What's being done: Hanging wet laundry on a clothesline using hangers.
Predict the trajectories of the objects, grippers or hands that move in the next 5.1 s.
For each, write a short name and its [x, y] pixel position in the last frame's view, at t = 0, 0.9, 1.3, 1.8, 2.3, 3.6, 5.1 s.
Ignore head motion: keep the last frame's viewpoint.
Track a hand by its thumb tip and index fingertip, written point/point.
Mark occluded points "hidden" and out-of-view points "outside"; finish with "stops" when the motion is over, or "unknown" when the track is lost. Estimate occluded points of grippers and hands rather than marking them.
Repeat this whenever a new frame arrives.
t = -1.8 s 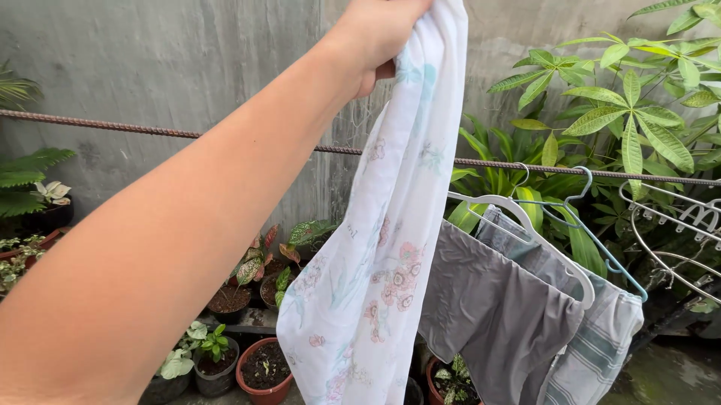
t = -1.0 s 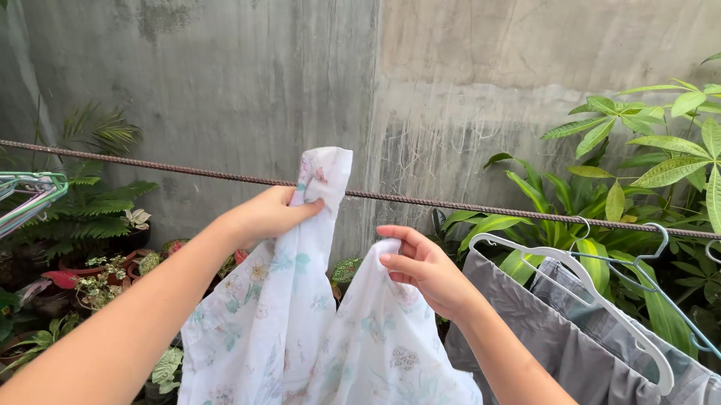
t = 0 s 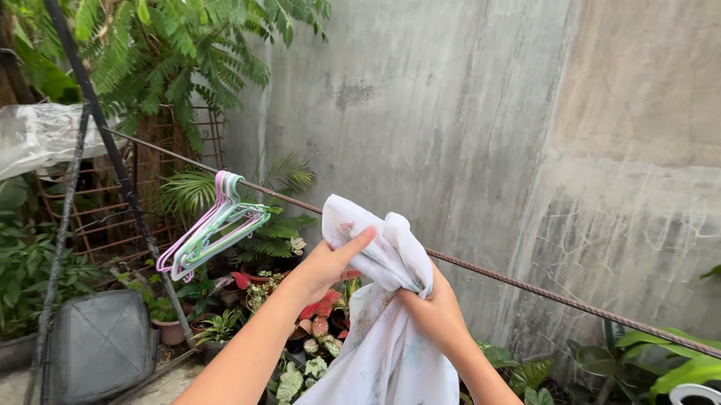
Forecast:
white floral cloth: [383, 321] [286, 256] [276, 253] [274, 251] [296, 249] outside outside
white plastic hanger: hidden hidden [227, 226] [215, 223] [143, 203] [388, 299] [510, 348]
left hand: [370, 232]/[373, 234] [227, 222]/[229, 221] [245, 218]/[241, 216] [230, 207]/[230, 203] [187, 177]/[188, 171] [422, 265]/[421, 265] outside/[562, 396]
right hand: [399, 290]/[404, 251] [319, 255]/[305, 232] [303, 249]/[289, 228] [296, 243]/[284, 223] [321, 242]/[308, 217] [599, 364]/[576, 318] outside/[713, 376]

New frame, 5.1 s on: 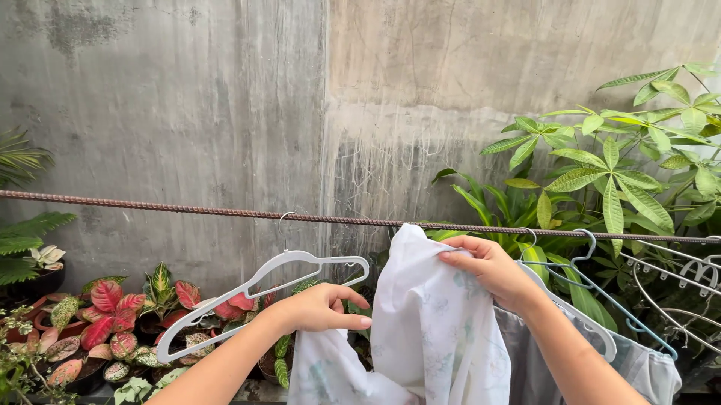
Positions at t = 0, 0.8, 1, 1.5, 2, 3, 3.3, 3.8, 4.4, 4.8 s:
white floral cloth: [417, 332] [413, 290] [409, 287] [388, 320] [394, 307] [442, 333] [480, 328] [512, 303] [483, 322] [450, 316]
left hand: [366, 322]/[363, 304] [403, 141]/[416, 167] [402, 141]/[417, 166] [344, 159]/[352, 175] [281, 187]/[285, 190] [288, 292]/[325, 273] [311, 339]/[342, 326] [431, 342]/[429, 334] [457, 374]/[431, 341] [414, 372]/[399, 348]
right hand: [442, 255]/[433, 252] [462, 307]/[446, 301] [447, 391]/[430, 371] [501, 329]/[523, 328] [592, 231]/[603, 225] [609, 165]/[603, 160] [594, 140]/[592, 138] [594, 106]/[592, 105] [549, 128]/[543, 126] [544, 145]/[536, 141]

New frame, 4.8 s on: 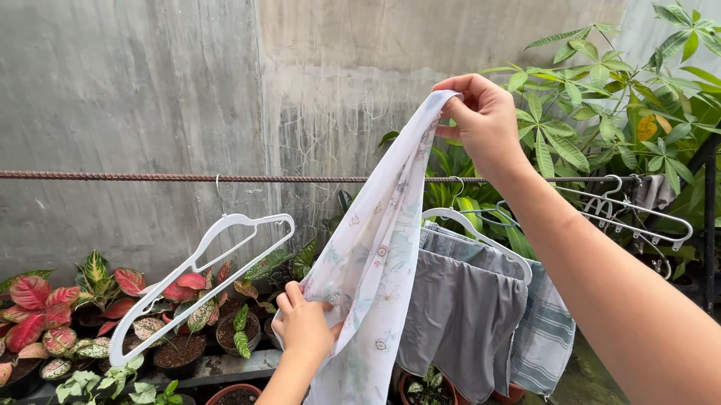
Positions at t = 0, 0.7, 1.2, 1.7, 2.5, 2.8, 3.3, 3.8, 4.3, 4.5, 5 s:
white floral cloth: [370, 270] [384, 274] [409, 278] [393, 280] [371, 305] [363, 289] [354, 292] [365, 283] [348, 282] [322, 271] [283, 297]
left hand: [345, 328]/[330, 308] [325, 296]/[303, 273] [313, 255]/[314, 253] [256, 201]/[251, 207] [326, 180]/[309, 185] [366, 173]/[363, 179] [351, 194]/[347, 190] [329, 174]/[334, 189] [361, 184]/[360, 170] [336, 142]/[336, 133] [342, 218]/[355, 200]
right hand: [441, 94]/[435, 90] [458, 93]/[452, 89] [499, 98]/[496, 93] [520, 150]/[525, 148] [406, 156]/[397, 155] [360, 187]/[364, 185] [364, 182]/[362, 185] [360, 189]/[363, 191] [367, 166]/[373, 143] [323, 274]/[341, 205] [282, 286]/[299, 234]

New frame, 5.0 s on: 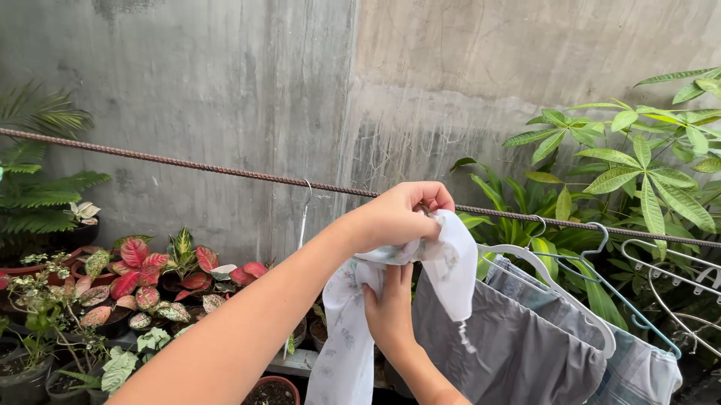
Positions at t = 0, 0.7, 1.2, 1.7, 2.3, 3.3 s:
white floral cloth: [366, 298] [324, 314] [301, 297] [315, 316] [295, 361] [290, 350]
white plastic hanger: [302, 231] [286, 280] [260, 274] [273, 278] [296, 263] [287, 271]
left hand: [436, 234]/[450, 218] [277, 312]/[289, 305] [249, 300]/[257, 300] [258, 311]/[264, 311] [261, 306]/[277, 299] [245, 313]/[269, 297]
right hand: [362, 288]/[386, 242] [359, 247]/[354, 244] [311, 266]/[323, 264] [282, 314]/[287, 299] [284, 281]/[285, 268] [338, 294]/[340, 301]

